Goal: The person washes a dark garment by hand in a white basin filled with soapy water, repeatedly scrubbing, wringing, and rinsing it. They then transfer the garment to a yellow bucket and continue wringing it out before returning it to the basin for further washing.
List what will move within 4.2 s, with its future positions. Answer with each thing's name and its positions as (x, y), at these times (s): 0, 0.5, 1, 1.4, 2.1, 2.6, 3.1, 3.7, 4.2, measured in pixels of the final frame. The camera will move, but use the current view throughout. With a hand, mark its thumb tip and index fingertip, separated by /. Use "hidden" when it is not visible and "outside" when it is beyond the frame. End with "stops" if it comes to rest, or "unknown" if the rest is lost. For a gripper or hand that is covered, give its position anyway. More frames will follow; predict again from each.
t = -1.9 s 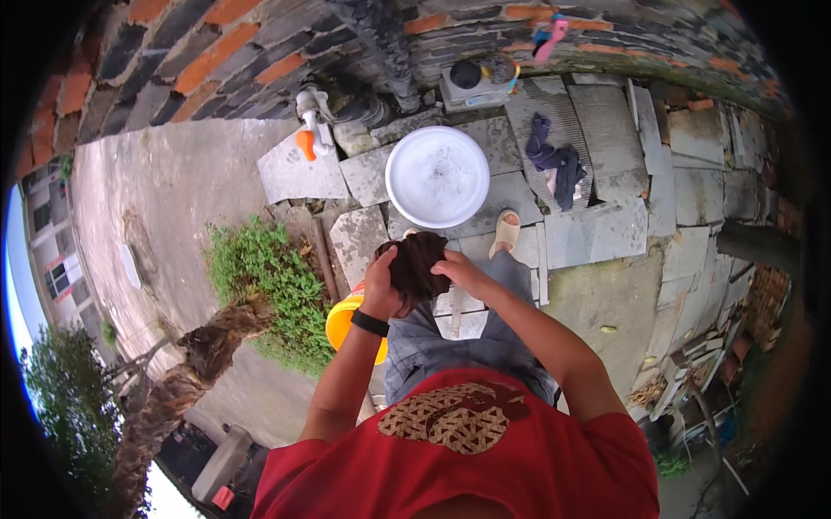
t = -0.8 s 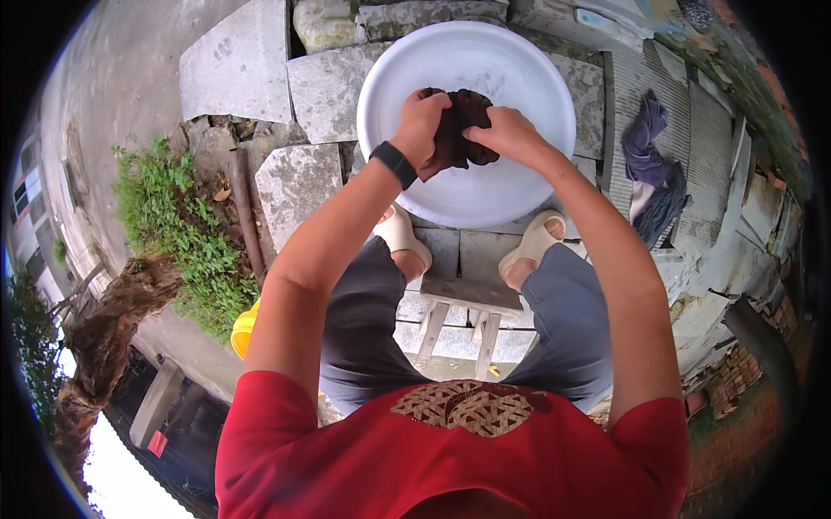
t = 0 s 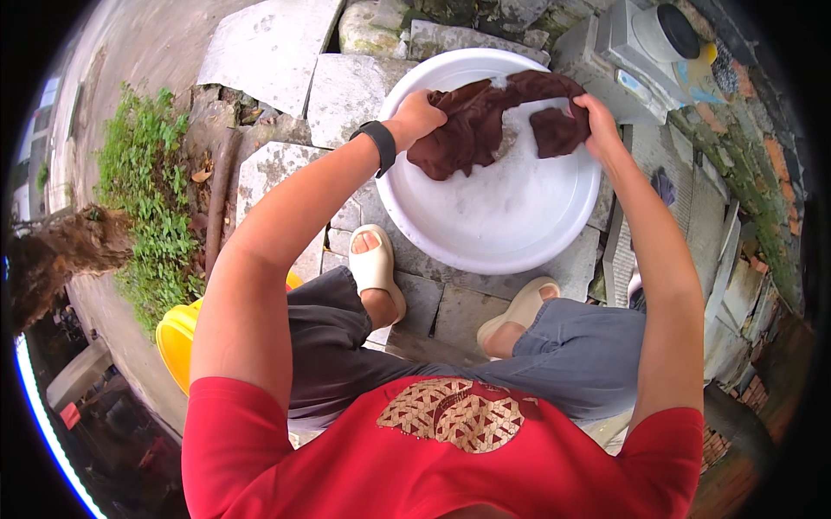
dark brown garment: (483, 117) (511, 133) (537, 163) (499, 148) (489, 157) (498, 147) (481, 211) (507, 197) (489, 204)
left hand: (439, 118)/(442, 100) (497, 127)/(497, 94) (549, 191)/(528, 184) (500, 147)/(484, 139) (472, 120)/(479, 115) (492, 111)/(506, 105) (452, 127)/(477, 131) (487, 147)/(501, 150) (463, 148)/(481, 145)
right hand: (573, 93)/(569, 98) (549, 130)/(535, 113) (584, 159)/(587, 141) (545, 123)/(543, 106) (530, 116)/(527, 108) (530, 108)/(501, 110) (453, 149)/(464, 146) (488, 127)/(496, 138) (478, 148)/(478, 147)

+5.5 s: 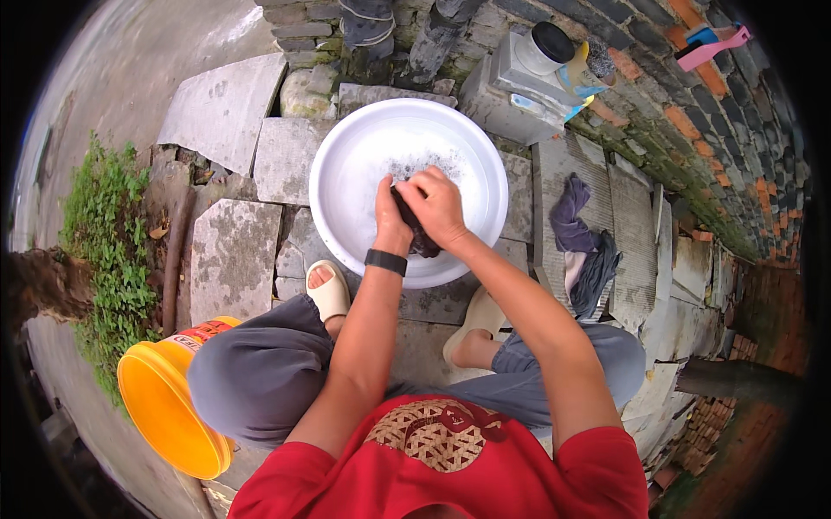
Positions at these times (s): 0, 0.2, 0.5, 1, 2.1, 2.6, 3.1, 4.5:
dark brown garment: (415, 227) (428, 249) hidden hidden (456, 181) (421, 184) (422, 259) (445, 210)
left hand: (388, 175)/(407, 183) (404, 184)/(420, 189) (390, 188)/(407, 189) (392, 180)/(408, 182) (435, 201)/(432, 174) (376, 177)/(395, 187) (409, 188)/(418, 194) (425, 176)/(437, 184)
right hand: (405, 186)/(412, 192) (397, 194)/(408, 200) (382, 200)/(394, 208) (383, 199)/(394, 207) (473, 138)/(471, 134) (377, 209)/(391, 210) (398, 195)/(407, 201) (422, 163)/(434, 174)

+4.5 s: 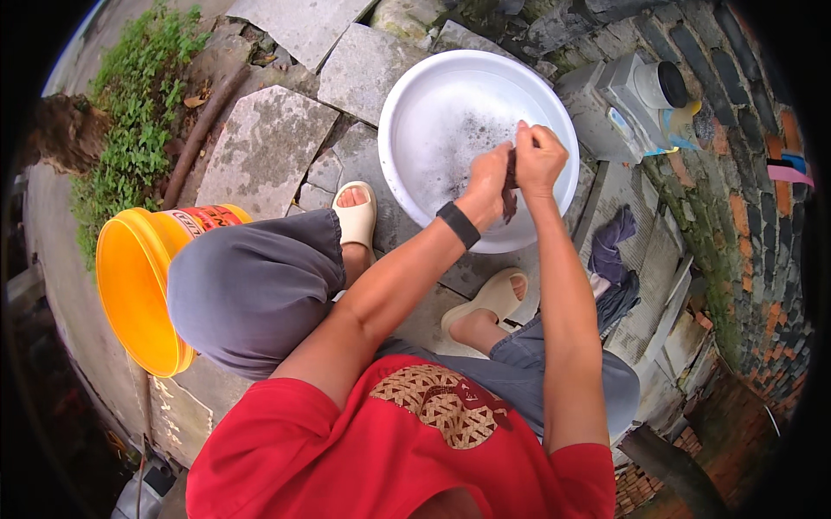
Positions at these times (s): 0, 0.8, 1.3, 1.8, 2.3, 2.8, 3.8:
dark brown garment: (510, 182) (526, 176) (521, 162) (510, 158) (521, 144) (513, 165) (502, 169)
left hand: (503, 140)/(511, 153) (485, 134)/(496, 148) (511, 114)/(524, 141) (498, 84)/(501, 96) (488, 110)/(500, 108) (499, 131)/(512, 135) (500, 130)/(510, 142)
right hand: (508, 127)/(515, 142) (475, 140)/(486, 152) (548, 117)/(552, 114) (524, 146)/(529, 130) (571, 118)/(570, 102) (515, 122)/(523, 132) (512, 129)/(517, 139)

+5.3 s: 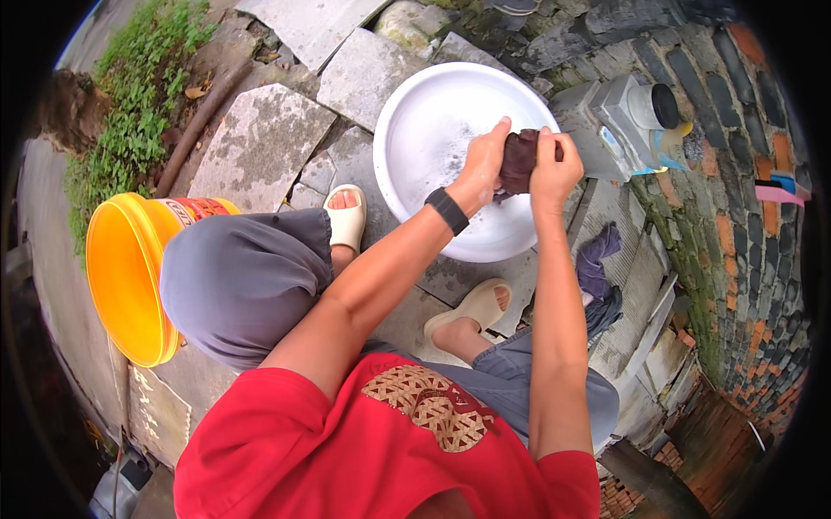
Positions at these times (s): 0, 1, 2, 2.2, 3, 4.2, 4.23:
dark brown garment: (519, 162) (523, 176) (468, 221) (529, 200) (520, 164) (534, 145) (537, 144)
left hand: (501, 119)/(514, 142) (551, 149)/(551, 142) (504, 128)/(514, 144) (551, 166)/(545, 160) (519, 107)/(505, 98) (491, 106)/(523, 96) (490, 107)/(521, 98)
right hand: (538, 138)/(540, 149) (570, 140)/(556, 136) (497, 133)/(504, 154) (588, 128)/(574, 137) (584, 169)/(577, 166) (579, 146)/(572, 126) (581, 143)/(574, 124)

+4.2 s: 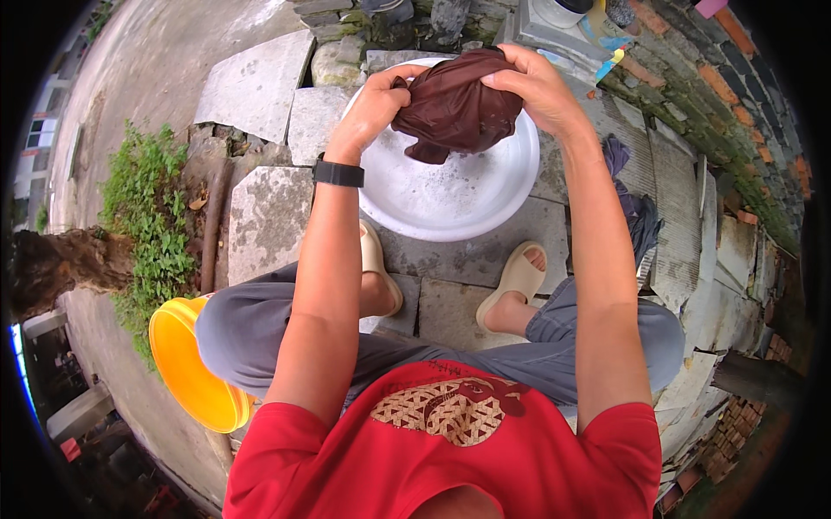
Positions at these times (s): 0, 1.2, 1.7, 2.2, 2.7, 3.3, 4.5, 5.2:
dark brown garment: (460, 103) (450, 189) (450, 121) (427, 146) (449, 175) (445, 185) (461, 152) (440, 124)
left hand: (404, 97)/(428, 73) (432, 103)/(445, 108) (431, 68)/(448, 72) (413, 108)/(422, 105) (425, 117)/(441, 123) (429, 159)/(420, 143) (439, 112)/(453, 113) (413, 86)/(421, 80)
right hand: (489, 77)/(477, 65) (415, 115)/(435, 126) (485, 93)/(465, 96) (433, 114)/(440, 112) (434, 111)/(445, 124) (448, 153)/(449, 140) (441, 97)/(451, 110) (471, 92)/(467, 88)

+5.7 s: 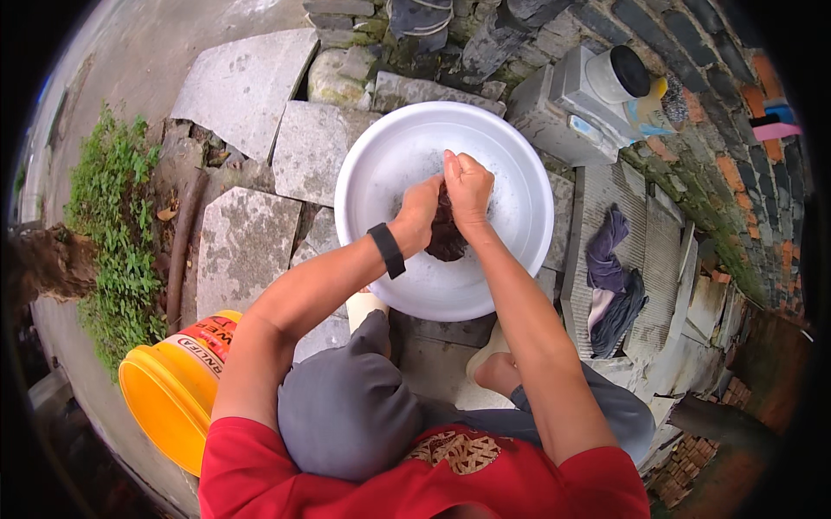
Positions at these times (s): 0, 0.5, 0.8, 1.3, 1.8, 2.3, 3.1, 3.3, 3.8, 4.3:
dark brown garment: (445, 228) (452, 212) (428, 215) (431, 210) (419, 227) (448, 227) (427, 225) (413, 223) (412, 244) (446, 228)
left hand: (438, 176)/(452, 185) (449, 219)/(437, 205) (435, 188)/(441, 192) (420, 196)/(423, 165) (430, 169)/(445, 180) (437, 186)/(451, 196) (409, 189)/(409, 175) (406, 154)/(423, 167) (428, 175)/(438, 182) (439, 179)/(451, 191)
right hand: (441, 159)/(450, 179) (437, 176)/(442, 177) (466, 227)/(458, 212) (448, 194)/(455, 187) (424, 183)/(432, 178) (443, 169)/(448, 183) (458, 173)/(456, 168) (415, 185)/(422, 183) (415, 182)/(430, 198) (448, 160)/(452, 179)

